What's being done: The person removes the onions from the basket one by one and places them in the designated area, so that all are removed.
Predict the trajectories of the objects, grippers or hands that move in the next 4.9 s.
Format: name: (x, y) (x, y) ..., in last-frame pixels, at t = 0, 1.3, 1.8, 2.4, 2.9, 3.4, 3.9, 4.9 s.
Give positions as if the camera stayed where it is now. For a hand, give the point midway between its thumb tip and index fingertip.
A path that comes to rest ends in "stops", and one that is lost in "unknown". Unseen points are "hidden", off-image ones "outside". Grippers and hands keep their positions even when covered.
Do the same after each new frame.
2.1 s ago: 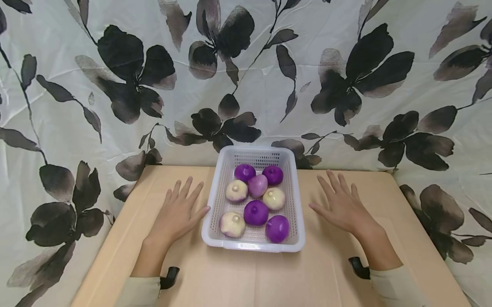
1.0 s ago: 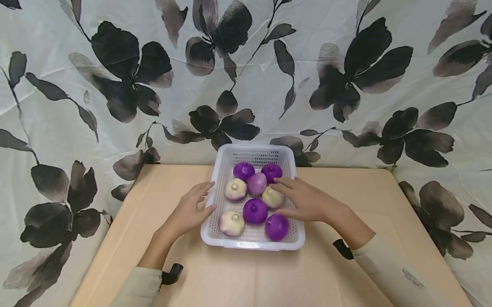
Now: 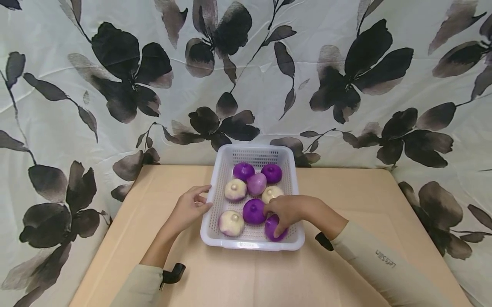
dark purple onion: (276, 228) (281, 208) (295, 187) (314, 170) (311, 175) stops
right hand: (269, 231) (278, 212) (294, 187) (314, 170) (311, 174) (308, 174) (308, 174) (307, 166)

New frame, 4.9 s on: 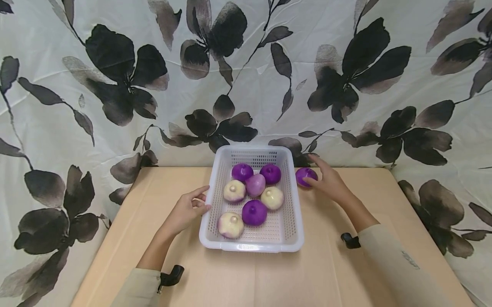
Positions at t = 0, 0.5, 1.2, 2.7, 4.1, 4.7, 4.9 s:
dark purple onion: (254, 213) (254, 213) (254, 213) (254, 216) (279, 188) (312, 171) (321, 169)
right hand: (306, 167) (283, 176) (254, 204) (248, 217) (274, 189) (309, 170) (317, 168)

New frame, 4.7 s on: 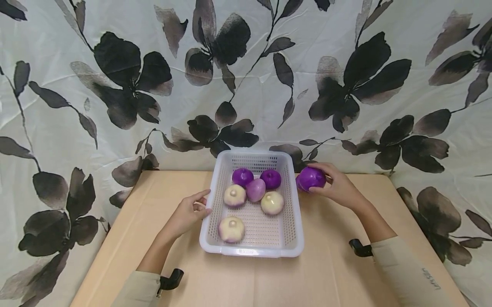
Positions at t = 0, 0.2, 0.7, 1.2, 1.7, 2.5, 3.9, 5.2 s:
dark purple onion: (312, 178) (321, 176) (334, 175) (335, 179) (335, 183) (334, 183) (333, 192) (333, 192)
right hand: (308, 178) (317, 175) (332, 173) (334, 177) (335, 180) (335, 180) (338, 175) (264, 194)

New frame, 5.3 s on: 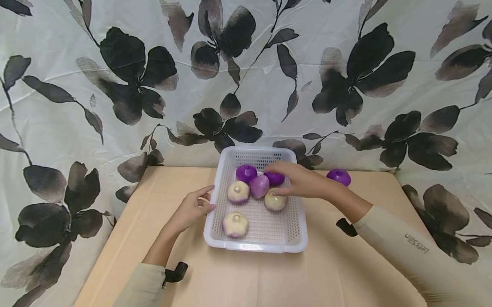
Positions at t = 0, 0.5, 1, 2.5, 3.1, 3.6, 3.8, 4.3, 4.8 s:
cream onion with purple base: (236, 225) (236, 225) (236, 225) (237, 226) (247, 212) (271, 198) (284, 192) (325, 173) (354, 162)
right hand: (265, 185) (241, 205) (234, 216) (231, 229) (242, 215) (267, 199) (281, 193) (325, 171) (357, 158)

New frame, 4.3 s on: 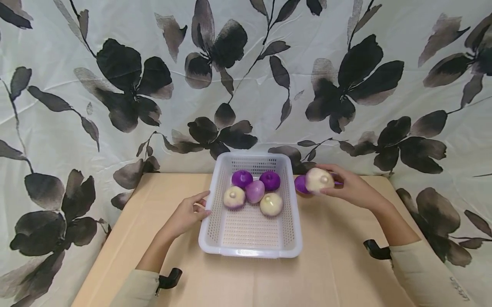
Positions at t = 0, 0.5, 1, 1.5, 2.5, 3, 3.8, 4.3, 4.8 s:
cream onion with purple base: (319, 181) (349, 170) (363, 176) (364, 180) stops
right hand: (318, 180) (351, 166) (369, 173) (370, 178) (370, 181) (370, 180) (372, 181) (373, 181) (377, 169)

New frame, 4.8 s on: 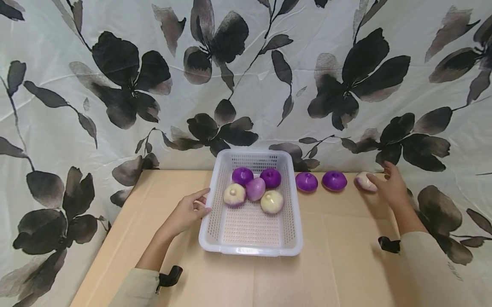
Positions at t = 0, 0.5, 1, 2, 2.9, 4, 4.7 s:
light purple onion: (255, 188) (255, 188) (255, 188) (255, 188) (255, 191) (285, 173) (318, 189)
right hand: (379, 167) (353, 156) (307, 155) (253, 183) (248, 190) (285, 174) (319, 190)

